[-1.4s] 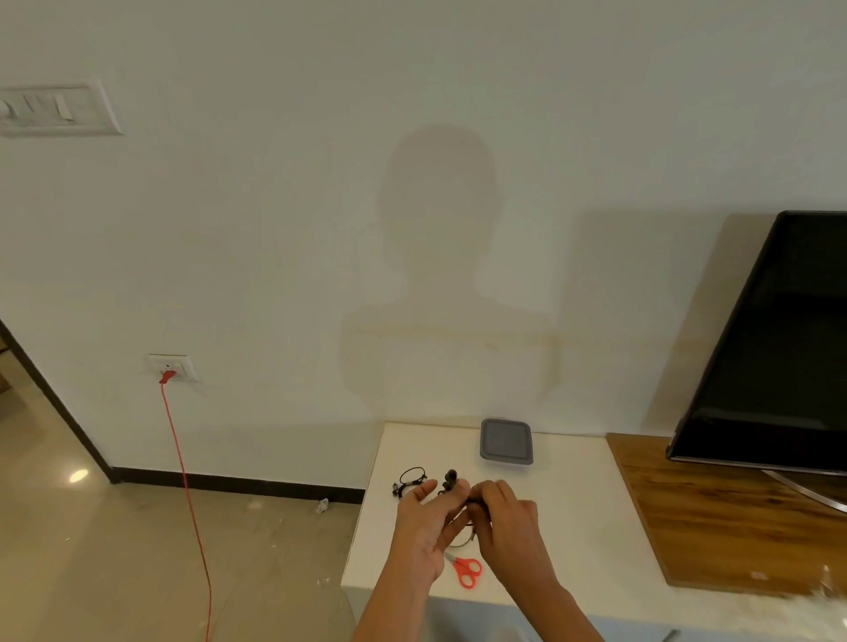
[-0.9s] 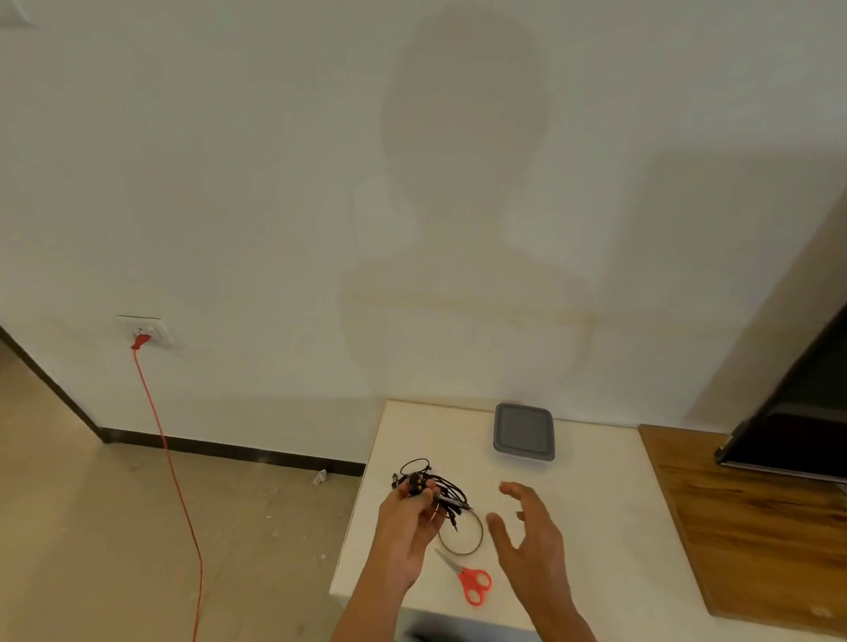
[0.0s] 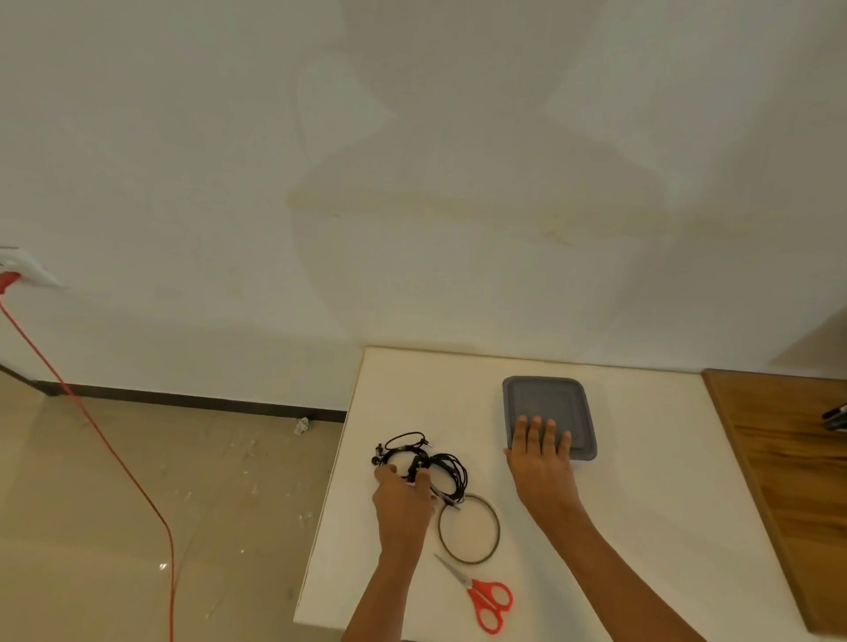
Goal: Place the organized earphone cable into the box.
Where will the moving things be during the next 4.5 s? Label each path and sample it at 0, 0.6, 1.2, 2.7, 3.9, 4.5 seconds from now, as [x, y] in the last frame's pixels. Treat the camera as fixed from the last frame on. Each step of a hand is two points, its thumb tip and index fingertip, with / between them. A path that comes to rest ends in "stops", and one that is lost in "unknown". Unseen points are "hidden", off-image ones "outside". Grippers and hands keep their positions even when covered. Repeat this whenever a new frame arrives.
gray square lid: [549, 416] [544, 454] [647, 498] [647, 498] [647, 498] [607, 408]
clear plastic box: [563, 462] [563, 462] [563, 462] [553, 456] [539, 462] [550, 459]
coiled black cable: [445, 477] [444, 471] [449, 480] [564, 479] stops
coiled black earphones: [400, 453] [400, 453] [400, 453] [406, 459] [542, 463] [549, 453]
left hand: [421, 470]/[399, 470] [504, 479]/[504, 485] [427, 463]/[424, 474] [365, 420]/[378, 431] [518, 450]/[512, 443] [509, 480]/[502, 441]
right hand: [519, 439]/[532, 444] [521, 477]/[520, 464] [705, 536]/[725, 538] [481, 429]/[478, 429] [610, 460]/[614, 475] [607, 446]/[603, 406]

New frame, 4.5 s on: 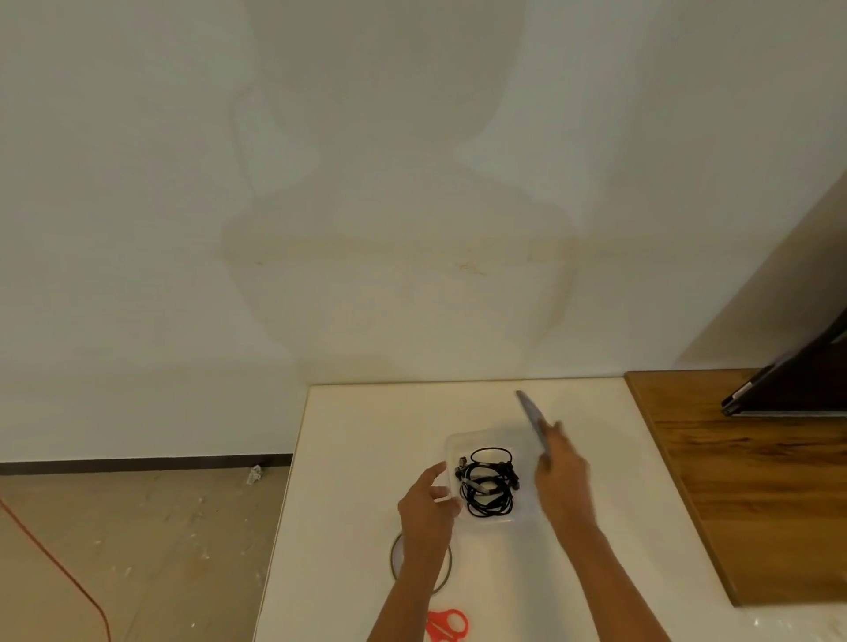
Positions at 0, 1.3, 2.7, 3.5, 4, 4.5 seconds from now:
gray square lid: [535, 421] [484, 470] [482, 417] stops
clear plastic box: [491, 477] [487, 489] [484, 437] stops
thin tape roll: [421, 561] [421, 561] [421, 561] [566, 419] [551, 415] [551, 415]
red-handled scissors: [439, 623] [439, 623] [439, 623] [439, 623] [439, 623] [601, 470]
left hand: [455, 503]/[446, 465] [434, 433]/[445, 454] [441, 404]/[437, 407] [410, 512]/[409, 515] [420, 512]/[422, 514] [425, 514]/[427, 518]
right hand: [541, 456]/[534, 419] [515, 420]/[508, 444] [524, 397]/[514, 401] [580, 431]/[585, 435] [442, 588]/[452, 538] [588, 477]/[602, 477]

